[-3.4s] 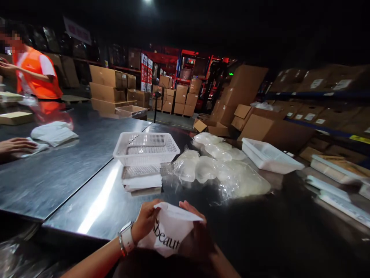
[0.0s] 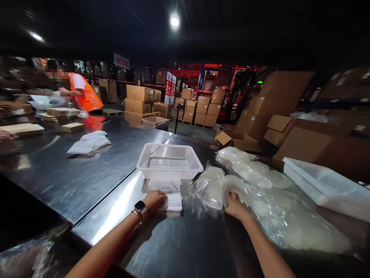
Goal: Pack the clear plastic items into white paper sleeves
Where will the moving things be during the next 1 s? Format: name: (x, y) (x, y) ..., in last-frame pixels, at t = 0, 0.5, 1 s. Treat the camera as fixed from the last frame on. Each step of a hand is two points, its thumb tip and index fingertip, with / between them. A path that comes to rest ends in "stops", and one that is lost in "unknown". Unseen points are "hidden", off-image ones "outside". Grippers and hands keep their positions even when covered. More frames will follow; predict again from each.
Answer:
white paper sleeve: (169, 202) (178, 229) outside
round clear plastic item: (234, 193) (236, 228) (233, 257)
left hand: (165, 202)/(163, 204) (163, 235)/(179, 226) outside
right hand: (228, 207)/(227, 194) (231, 235)/(226, 236) (237, 274)/(217, 250)

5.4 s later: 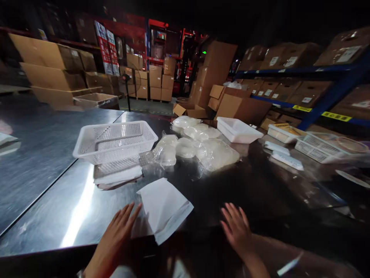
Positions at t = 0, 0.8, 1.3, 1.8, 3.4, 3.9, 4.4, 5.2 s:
white paper sleeve: (164, 208) (158, 220) (156, 211) (156, 203) (154, 198) (7, 130) stops
white paper sleeve: hidden hidden hidden hidden (119, 174) (119, 174) (126, 171) (155, 196)
left hand: (133, 227)/(142, 209) (141, 233)/(156, 223) (138, 211)/(141, 215) unknown
right hand: (225, 220)/(220, 209) (176, 221)/(165, 220) (174, 219)/(170, 215) (177, 215)/(170, 215) (166, 198)/(160, 190) (167, 161)/(166, 156) (163, 162)/(166, 164) (160, 161)/(161, 160)

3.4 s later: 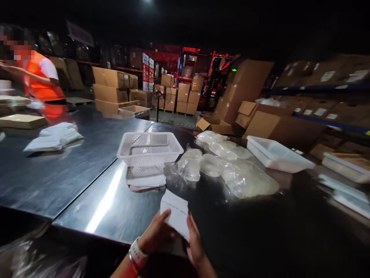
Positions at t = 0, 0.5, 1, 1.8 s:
white paper sleeve: (175, 214) (83, 133) stops
white paper sleeve: (147, 181) (147, 181) (153, 179) (176, 212)
left hand: (168, 209)/(174, 213) (143, 170)/(144, 172) (150, 180)/(152, 180) (158, 224)/(168, 223)
right hand: (187, 218)/(180, 207) (189, 177)/(187, 171) (185, 176)/(188, 179) (181, 175)/(182, 174)

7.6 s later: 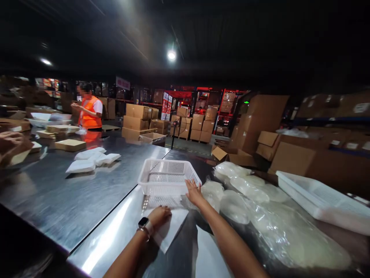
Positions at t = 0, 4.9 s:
white paper sleeve: (210, 255) outside
right hand: (188, 192)/(183, 181) outside

